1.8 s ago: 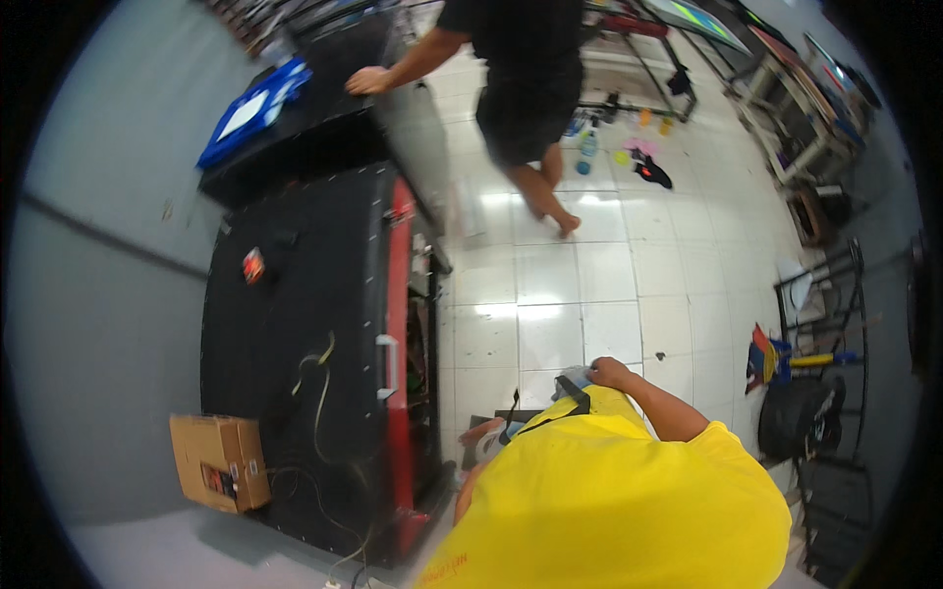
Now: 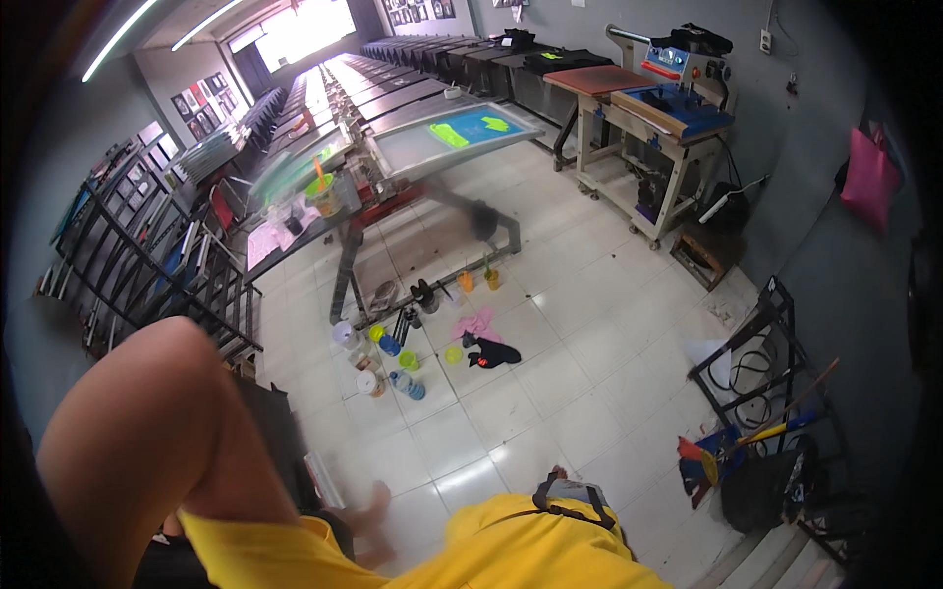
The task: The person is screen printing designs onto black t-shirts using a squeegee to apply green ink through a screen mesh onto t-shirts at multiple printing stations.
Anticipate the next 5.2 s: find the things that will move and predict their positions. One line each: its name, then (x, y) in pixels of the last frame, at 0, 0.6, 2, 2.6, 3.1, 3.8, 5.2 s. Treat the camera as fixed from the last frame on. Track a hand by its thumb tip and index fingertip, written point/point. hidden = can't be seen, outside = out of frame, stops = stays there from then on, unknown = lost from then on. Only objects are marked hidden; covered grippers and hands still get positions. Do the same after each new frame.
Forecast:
aluminium screen frame with blue mesh and green ink: (449, 138) (449, 138) (449, 138) (449, 139) (438, 180) (406, 144) (399, 15)
right hand: (604, 522)/(606, 518) (632, 409)/(631, 411) (531, 123)/(528, 128) (476, 104)/(473, 106) (458, 122)/(460, 127) (454, 98)/(456, 102) (447, 28)/(445, 31)

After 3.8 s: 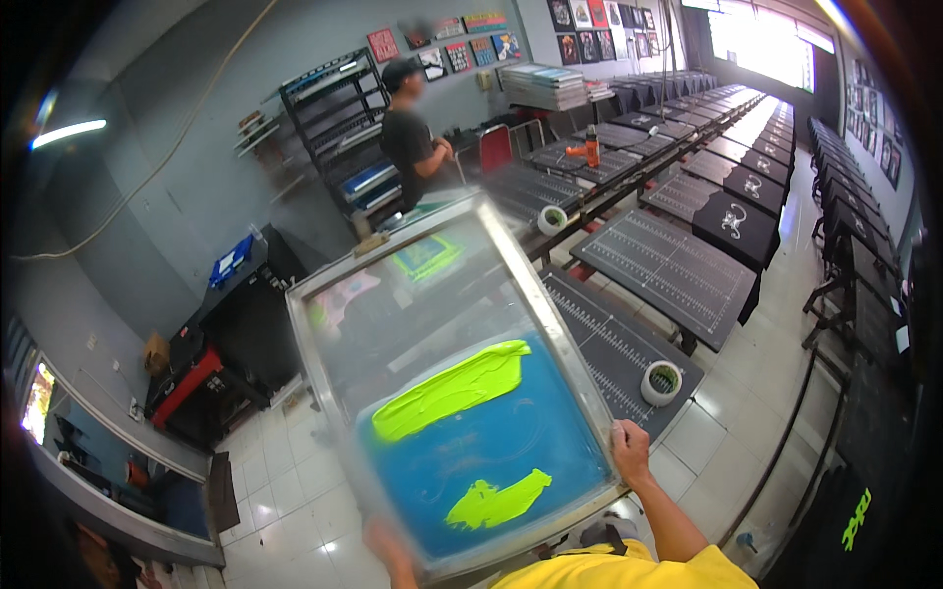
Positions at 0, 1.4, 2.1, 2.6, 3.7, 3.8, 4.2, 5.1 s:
aluminium screen frame with blue mesh and green ink: (449, 386) (785, 104) (814, 186) (781, 193) (703, 225) (702, 227) (697, 230) (693, 231)
left hand: (374, 520)/(386, 518) (695, 129)/(702, 134) (769, 204)/(767, 204) (750, 218)/(747, 221) (723, 265)/(731, 269) (723, 262)/(731, 266) (718, 263)/(728, 268) (715, 263)/(721, 267)
right hand: (617, 426)/(614, 430) (860, 230)/(856, 229) (860, 312)/(857, 313) (835, 267)/(831, 270) (759, 215)/(763, 223) (756, 217)/(760, 224) stops

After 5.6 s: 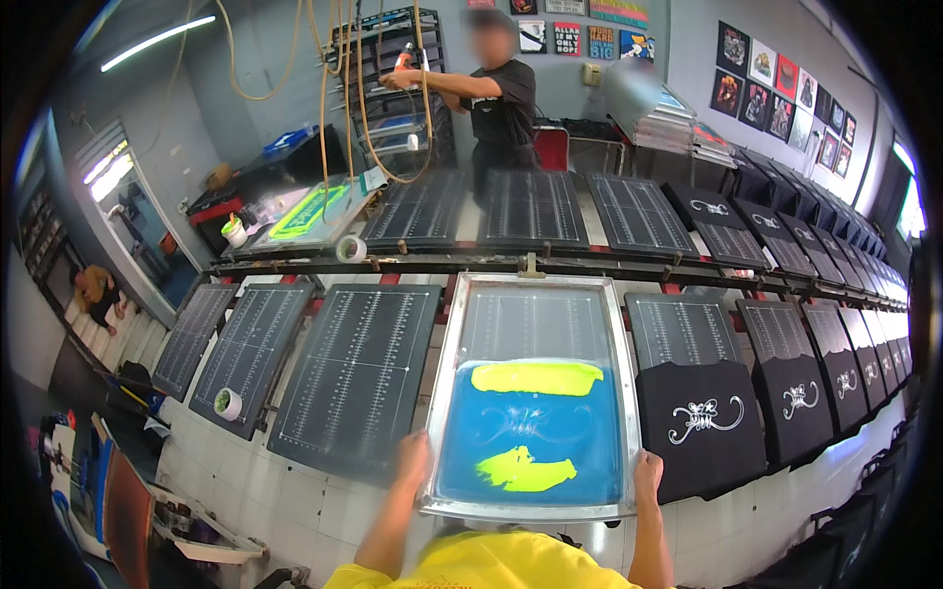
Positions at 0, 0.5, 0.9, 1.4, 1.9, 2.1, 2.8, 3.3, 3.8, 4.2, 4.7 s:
metal squeegee with green blade: (371, 178) (371, 178) (371, 178) (371, 178) (371, 178) (371, 178) (371, 178) (371, 178) (488, 225) (481, 243) (482, 275)
left hand: (424, 432)/(428, 432) (429, 430)/(429, 437) (401, 302)/(383, 287) (379, 245)/(371, 237) (386, 406)/(380, 394) (387, 418)/(378, 405) (385, 402)/(379, 396) (421, 344)/(429, 342) (437, 232)/(433, 248) (452, 245)/(440, 261) (441, 289)/(446, 300)
right hand: (642, 450)/(640, 463) (642, 450)/(641, 460) (639, 444)/(637, 449) (647, 445)/(647, 441) (648, 448)/(646, 444) (647, 448)/(645, 444) (643, 446)/(641, 441) (645, 445)/(643, 443) (647, 451)/(645, 450) (647, 458)/(647, 456) (651, 452)/(651, 448)

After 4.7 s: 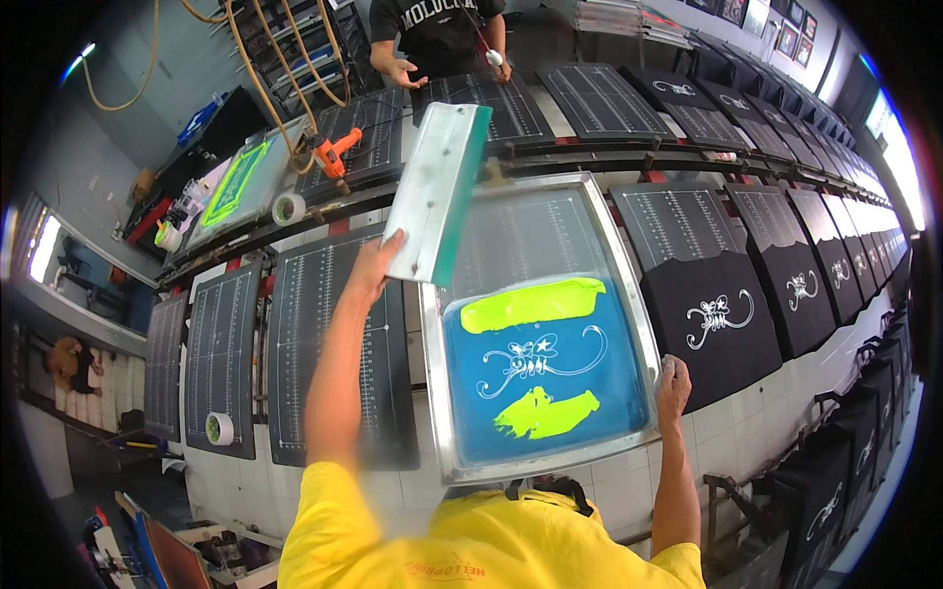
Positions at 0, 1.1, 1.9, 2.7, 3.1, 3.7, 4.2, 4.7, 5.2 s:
aluminium screen frame with blue mesh and green ink: (533, 317) (559, 349) (531, 318) (528, 313) (529, 314) (527, 317) stops
metal squeegee with green blade: (439, 193) (588, 452) (703, 362) (651, 334) (653, 330) (671, 308) (576, 268) (537, 301) (538, 318)
left hand: (400, 229)/(409, 238) (537, 477)/(539, 461) (435, 424)/(427, 414) (425, 417)/(426, 422) (422, 417)/(427, 429) (424, 418)/(422, 419) (542, 465)/(555, 479) (551, 457)/(561, 474) (552, 459)/(558, 478)
right hand: (672, 363)/(670, 357) (653, 450)/(655, 437) (703, 393)/(700, 378) (658, 358)/(651, 347) (661, 354)/(654, 343) (674, 338)/(671, 328) (620, 327)/(622, 307) (570, 312)/(563, 295) (570, 325)/(563, 310)

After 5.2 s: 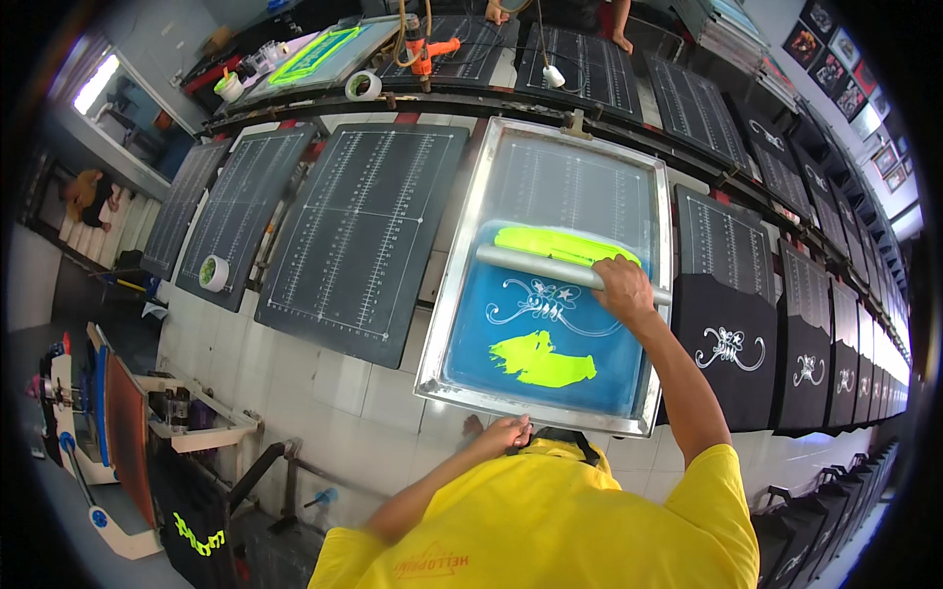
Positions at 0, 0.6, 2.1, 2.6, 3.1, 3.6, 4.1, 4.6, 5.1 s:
metal squeegee with green blade: (569, 272) (570, 265) (542, 383) (548, 379) (528, 386) (541, 389) (541, 389) (545, 392) (556, 364)
left hand: (529, 413)/(526, 435) (529, 417)/(533, 440) (535, 426)/(521, 445) (540, 427)/(547, 433) (523, 437)/(527, 442) (423, 334)/(420, 327) (419, 334)/(416, 330) (449, 403)/(457, 380) (460, 358)/(472, 344)
right hand: (599, 289)/(598, 272) (599, 284)/(600, 266) (575, 410)/(578, 396) (565, 427)/(575, 394) (594, 409)/(605, 384) (655, 379)/(657, 368) (655, 379)/(654, 370) (618, 439)/(622, 405) (636, 387)/(638, 377)

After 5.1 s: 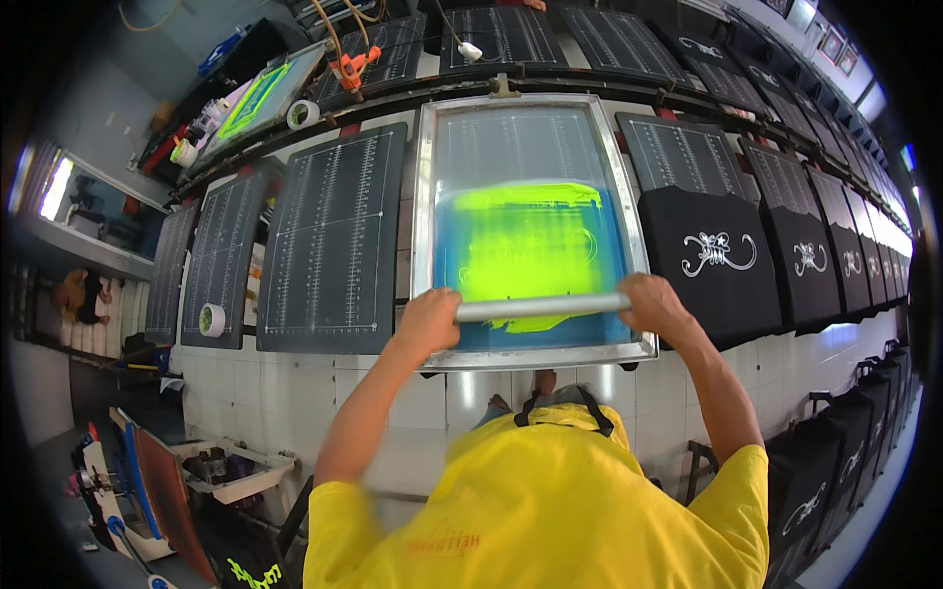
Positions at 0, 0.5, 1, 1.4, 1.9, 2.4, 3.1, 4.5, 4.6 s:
metal squeegee with green blade: (539, 308) (538, 340) (533, 288) (529, 231) (529, 244) (533, 324) (525, 222) (534, 345) (534, 346)
left hand: (446, 328)/(453, 312) (446, 356)/(457, 334) (442, 299)/(452, 283) (443, 238)/(450, 229) (433, 252)/(445, 237) (443, 332)/(453, 318) (436, 232)/(445, 222) (470, 376)/(462, 339) (447, 346)/(430, 317)
right hand: (626, 309)/(625, 299) (627, 346)/(622, 330) (620, 298)/(612, 280) (611, 239)/(607, 227) (619, 254)/(613, 240) (622, 333)/(614, 314) (607, 228)/(602, 217) (619, 351)/(627, 325) (646, 326)/(652, 309)

